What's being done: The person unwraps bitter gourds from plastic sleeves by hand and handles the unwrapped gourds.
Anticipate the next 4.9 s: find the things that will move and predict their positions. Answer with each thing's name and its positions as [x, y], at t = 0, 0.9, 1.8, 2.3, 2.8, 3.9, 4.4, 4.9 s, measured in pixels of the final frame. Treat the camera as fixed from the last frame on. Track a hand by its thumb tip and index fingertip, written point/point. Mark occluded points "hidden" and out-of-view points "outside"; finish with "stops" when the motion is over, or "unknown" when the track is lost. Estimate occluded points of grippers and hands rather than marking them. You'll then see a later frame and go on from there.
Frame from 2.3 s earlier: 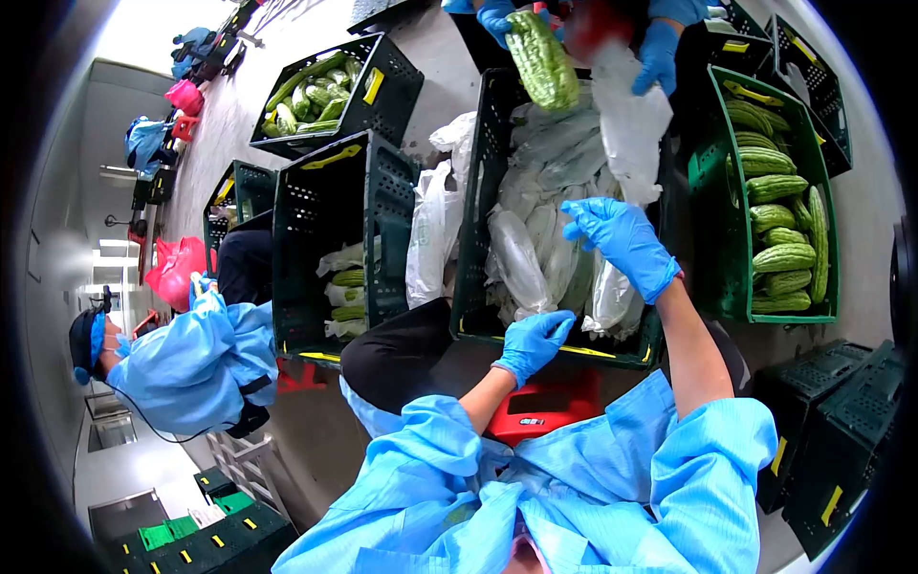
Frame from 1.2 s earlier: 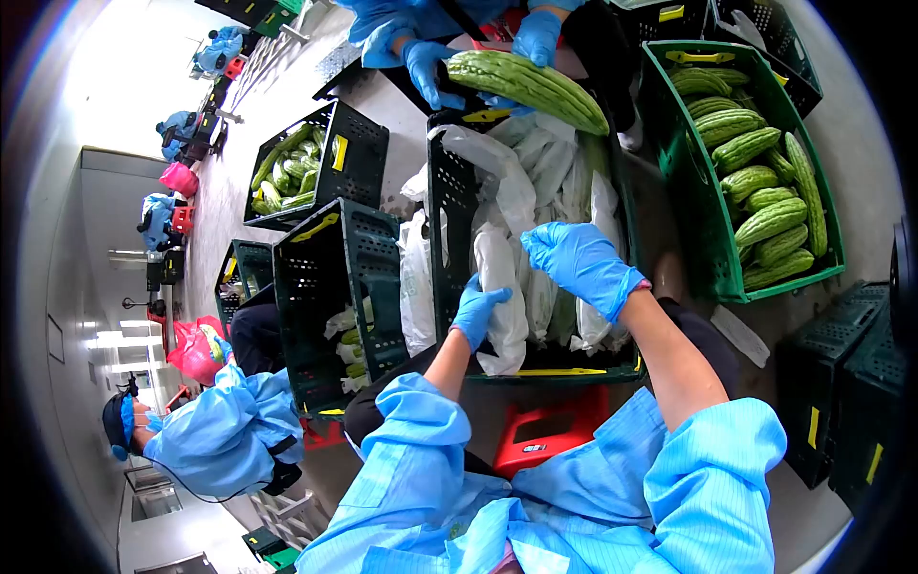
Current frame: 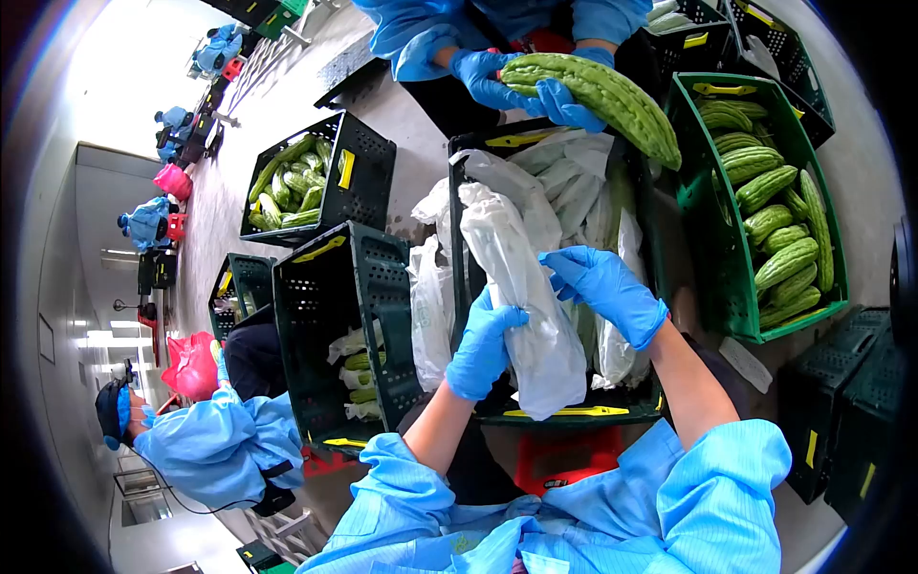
white plastic sleeve: [521, 298] [526, 284] [566, 341] [546, 322] [539, 321] [541, 319] [543, 333] [577, 350]
left hand: [522, 318]/[530, 273] [510, 315]/[503, 266] [504, 394]/[542, 344] [518, 363]/[530, 317] [523, 362]/[527, 314] [510, 359]/[534, 307] [507, 364]/[538, 328] [550, 376]/[566, 355]
right hand: [549, 258]/[547, 271] [572, 258]/[572, 226] [635, 217]/[626, 216] [586, 261]/[599, 258] [583, 265]/[595, 266] [584, 285]/[581, 289] [587, 260]/[580, 261] [634, 214]/[626, 223]

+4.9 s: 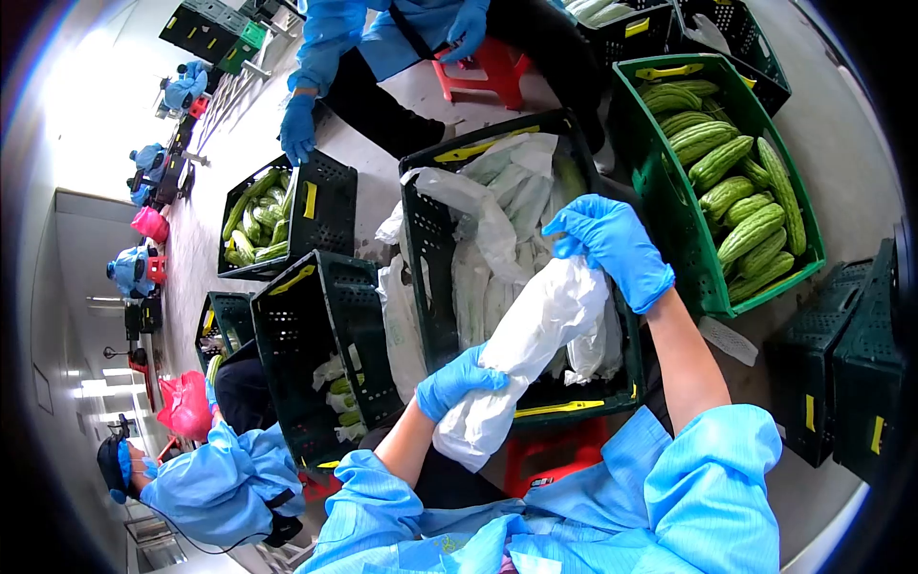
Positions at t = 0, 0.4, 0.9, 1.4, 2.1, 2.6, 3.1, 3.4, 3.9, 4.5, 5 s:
white plastic sleeve: [524, 349] [498, 323] [513, 332] [518, 359] [495, 248] [454, 258] [301, 329] [335, 339] [409, 337] stops
green bitter gourd: hidden hidden hidden hidden hidden hidden [505, 254] [475, 259] [454, 265] [402, 286] [387, 287]
left hand: [504, 377]/[522, 355] [465, 322]/[499, 319] [473, 328]/[493, 328] [484, 335]/[501, 336] [386, 281]/[413, 256] [336, 291]/[351, 270] [249, 368]/[250, 353] [312, 352]/[309, 344] [347, 327]/[313, 310] [368, 290]/[379, 270] [358, 288]/[366, 269]
right hand: [563, 210]/[558, 220] [577, 192]/[566, 204] [557, 297]/[547, 294] [521, 338]/[504, 309] [556, 228]/[555, 216] [544, 235]/[543, 231] [557, 228]/[558, 220] [545, 234]/[542, 218] [522, 241]/[517, 227] [466, 312]/[461, 259] [453, 321]/[441, 271]

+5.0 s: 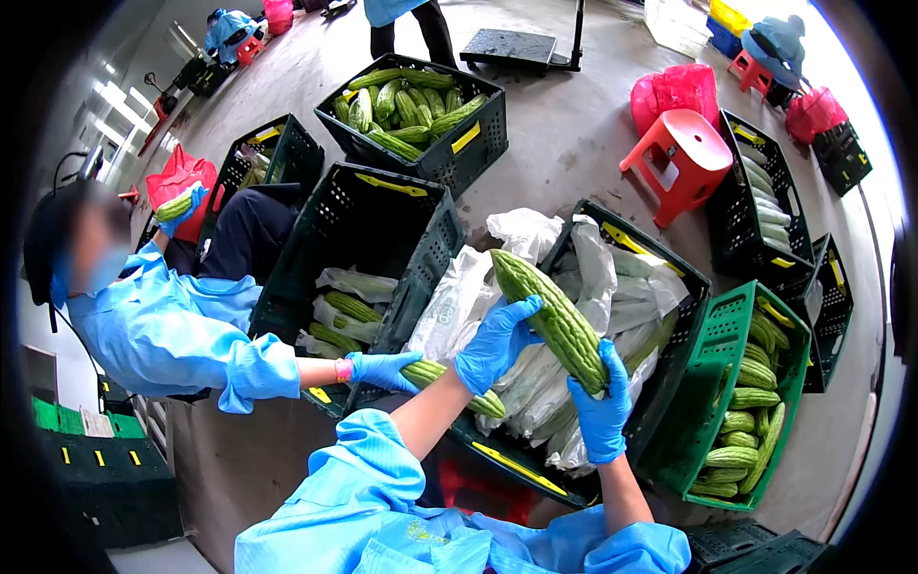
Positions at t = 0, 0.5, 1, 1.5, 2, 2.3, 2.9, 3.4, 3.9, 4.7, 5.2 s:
green bitter gourd: [552, 319] [544, 319] [552, 319] [537, 323] [426, 194] [394, 275] [406, 276] [433, 300] hidden hidden hidden
long ridged bitter gourd: [175, 207] [175, 207] [175, 207] [175, 207] [175, 207] [175, 207] [175, 207] [175, 207] [336, 278] [361, 284] [414, 342]
left hand: [536, 302]/[545, 287] [534, 308]/[537, 286] [539, 298]/[547, 282] [446, 255]/[457, 241] [374, 237]/[395, 226] [353, 245]/[365, 231] [367, 239]/[372, 218] [382, 239]/[398, 225] [388, 239]/[404, 231] [481, 282]/[486, 267] [459, 299]/[501, 275]
right hand: [569, 383]/[605, 349] [558, 388]/[595, 355] [563, 374]/[582, 346] [558, 359]/[552, 358] [457, 221]/[448, 229] [440, 324]/[440, 324] [443, 331]/[446, 322] [467, 333]/[462, 326] [338, 210]/[339, 208] [381, 279]/[393, 256] [583, 365]/[588, 347]

